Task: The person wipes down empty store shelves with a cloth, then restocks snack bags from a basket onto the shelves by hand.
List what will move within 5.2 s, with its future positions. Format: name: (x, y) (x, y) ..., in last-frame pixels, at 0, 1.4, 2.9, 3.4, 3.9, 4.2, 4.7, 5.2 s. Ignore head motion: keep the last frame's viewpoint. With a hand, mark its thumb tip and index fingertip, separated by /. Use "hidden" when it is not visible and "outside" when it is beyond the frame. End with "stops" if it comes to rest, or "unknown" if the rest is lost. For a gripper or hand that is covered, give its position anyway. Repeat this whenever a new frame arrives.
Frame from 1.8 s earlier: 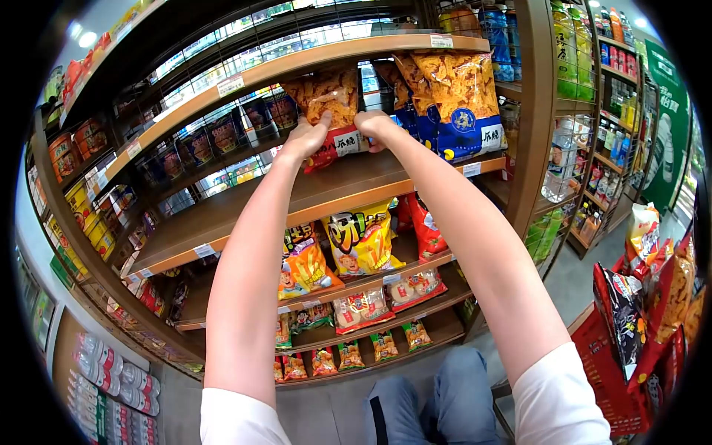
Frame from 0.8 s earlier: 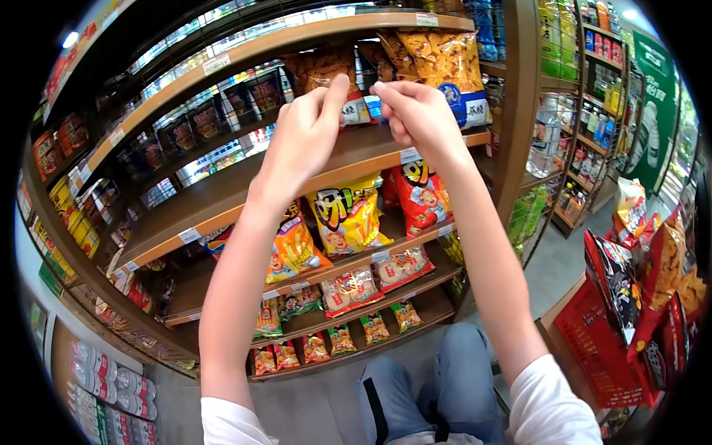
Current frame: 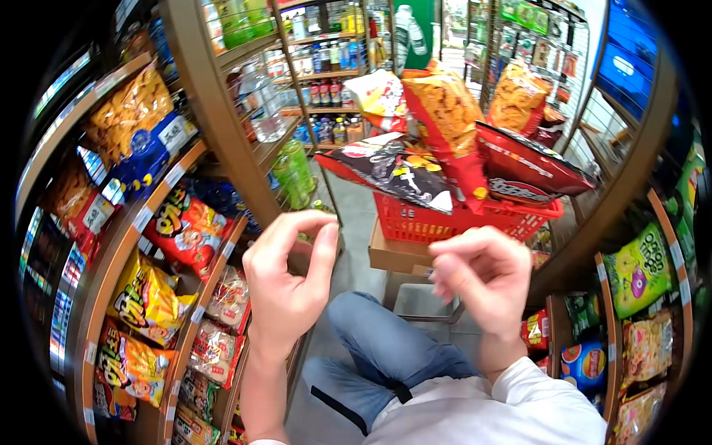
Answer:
orange and red snack bag: (447, 125) (405, 71) (67, 223) (75, 219) (72, 225) (76, 216) stops
left hand: (329, 228)/(329, 221) outside/(327, 6) (57, 233)/(59, 232) (85, 248)/(60, 232) (74, 248)/(59, 259) (78, 236)/(75, 223) (170, 164)/(176, 161) (211, 331)/(218, 324)
right hand: (437, 263)/(433, 246) (457, 176)/(480, 129) (63, 204)/(83, 206) (80, 220)/(88, 201) (81, 212)/(105, 190) (115, 201)/(117, 185) (183, 225)/(191, 214) (142, 196)/(143, 184)

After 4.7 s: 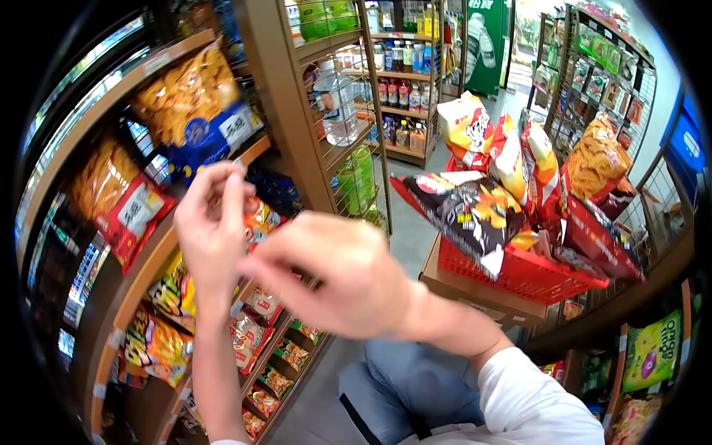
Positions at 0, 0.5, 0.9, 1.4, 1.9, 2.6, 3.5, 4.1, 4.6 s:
orange and red snack bag: (596, 165) (596, 165) (596, 165) (597, 162) (589, 170) (615, 13) hidden (80, 364) (88, 239)
left hand: (236, 175)/(243, 171) (269, 364)/(276, 355) unknown
right hand: (257, 270)/(270, 263) (224, 280)/(218, 249) unknown

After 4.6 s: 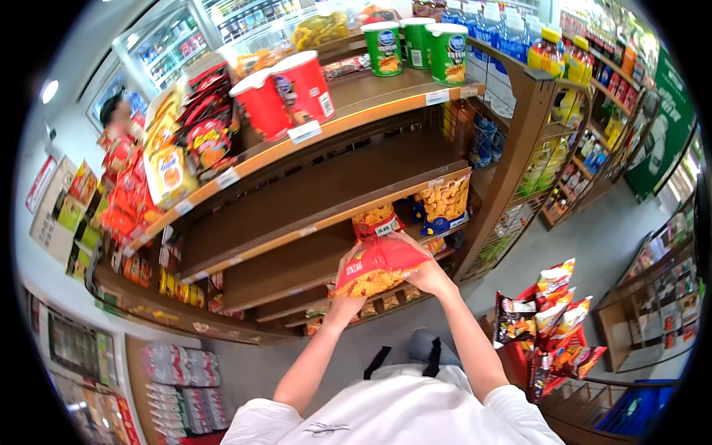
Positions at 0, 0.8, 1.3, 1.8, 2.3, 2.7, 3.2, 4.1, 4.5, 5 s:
orange and red snack bag: (379, 266) (372, 227) (374, 246) (375, 225) (376, 228) (378, 228) (378, 222) (378, 228) stops
left hand: (374, 278)/(364, 250) (371, 256)/(363, 242) (375, 260)/(355, 248) (372, 240)/(353, 219) (366, 264)/(359, 254) (367, 264)/(360, 257) (367, 259)/(361, 261) (319, 356)/(328, 350) (335, 370)/(341, 368) (359, 383)/(363, 383)
right hand: (394, 273)/(392, 239) (386, 244)/(388, 226) (384, 253)/(394, 245) (376, 230)/(378, 212) (400, 258)/(409, 245) (401, 258)/(409, 246) (413, 263)/(412, 245) (385, 252)/(409, 238) (400, 309)/(419, 289) (443, 358)/(447, 351)

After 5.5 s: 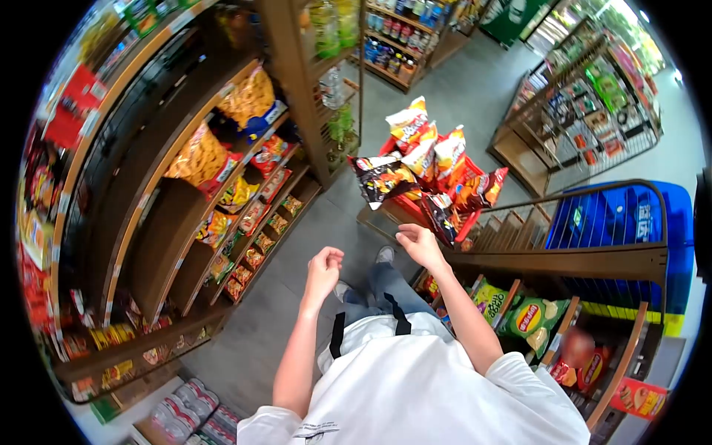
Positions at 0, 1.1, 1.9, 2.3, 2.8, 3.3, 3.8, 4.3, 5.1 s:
dark red chip bag: (439, 217) (450, 217) (363, 185) (235, 234) (228, 277) (196, 240) (199, 249) (187, 238) (154, 214)
left hand: (332, 257)/(339, 256) (438, 225)/(454, 213) (362, 181)/(343, 151) (211, 305)/(205, 260) (241, 320)/(218, 295) (191, 271)/(172, 251) (191, 275)/(168, 255) (179, 255)/(161, 238) (169, 234)/(154, 225)
right hand: (398, 235)/(400, 228) (462, 245)/(462, 241) (399, 231)/(392, 185) (274, 271)/(268, 224) (260, 303)/(255, 272) (209, 253)/(201, 236) (211, 247)/(198, 225) (190, 231)/(178, 208) (173, 217)/(171, 194)

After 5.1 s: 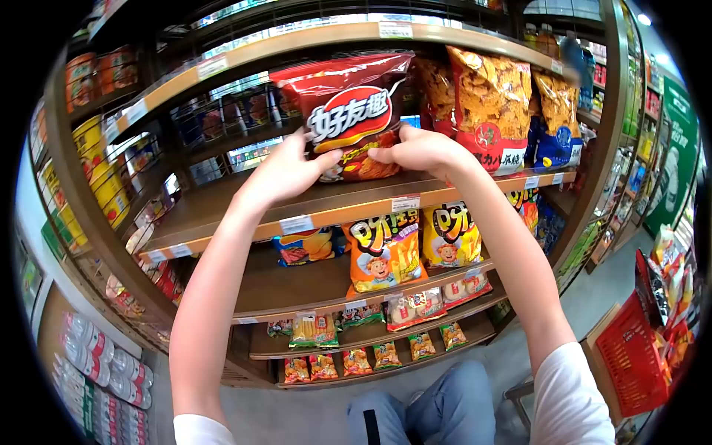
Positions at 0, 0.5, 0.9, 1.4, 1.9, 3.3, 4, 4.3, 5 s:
dark red chip bag: (347, 117) (354, 116) (358, 114) (365, 114) (365, 114) (365, 114) (365, 114) hidden hidden
dark red chip bag: (650, 284) (650, 284) (650, 284) (650, 284) (650, 284) (674, 285) (599, 265) (490, 136) (369, 114)
left hand: (344, 155)/(328, 131) (352, 123)/(336, 124) (355, 124)/(330, 128) (477, 267)/(476, 256) (611, 260)/(605, 239) (604, 331)/(606, 315) (573, 345)/(568, 287) (467, 251)/(447, 190) (355, 164)/(339, 142)
right hand: (369, 153)/(384, 140) (373, 136)/(391, 137) (384, 137)/(398, 125) (559, 328)/(559, 311) (661, 351)/(677, 340) (665, 319)/(673, 310) (617, 294)/(617, 267) (548, 194)/(534, 163) (395, 108)/(398, 107)

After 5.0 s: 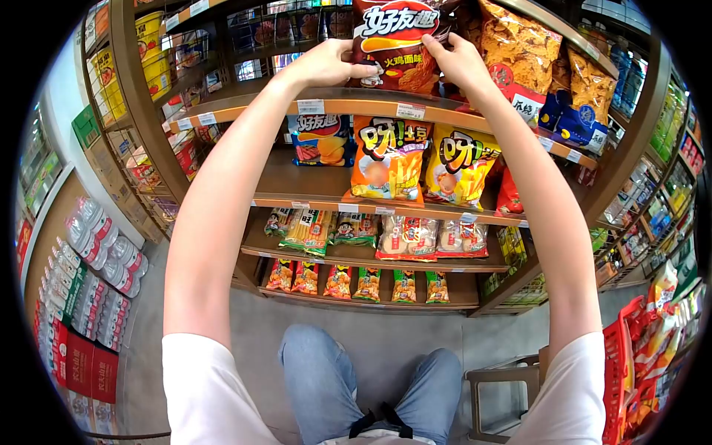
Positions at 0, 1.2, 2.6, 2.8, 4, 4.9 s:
dark red chip bag: (400, 39) (391, 51) stops
dark red chip bag: hidden hidden hidden hidden (662, 325) (461, 89)
left hand: (376, 72)/(369, 56) (441, 9)/(439, 2) (623, 382)/(626, 380) (622, 384)/(626, 380) (633, 378)/(648, 329) (413, 158)/(403, 98)
right hand: (422, 36)/(429, 40) (558, 68)/(548, 50) unknown

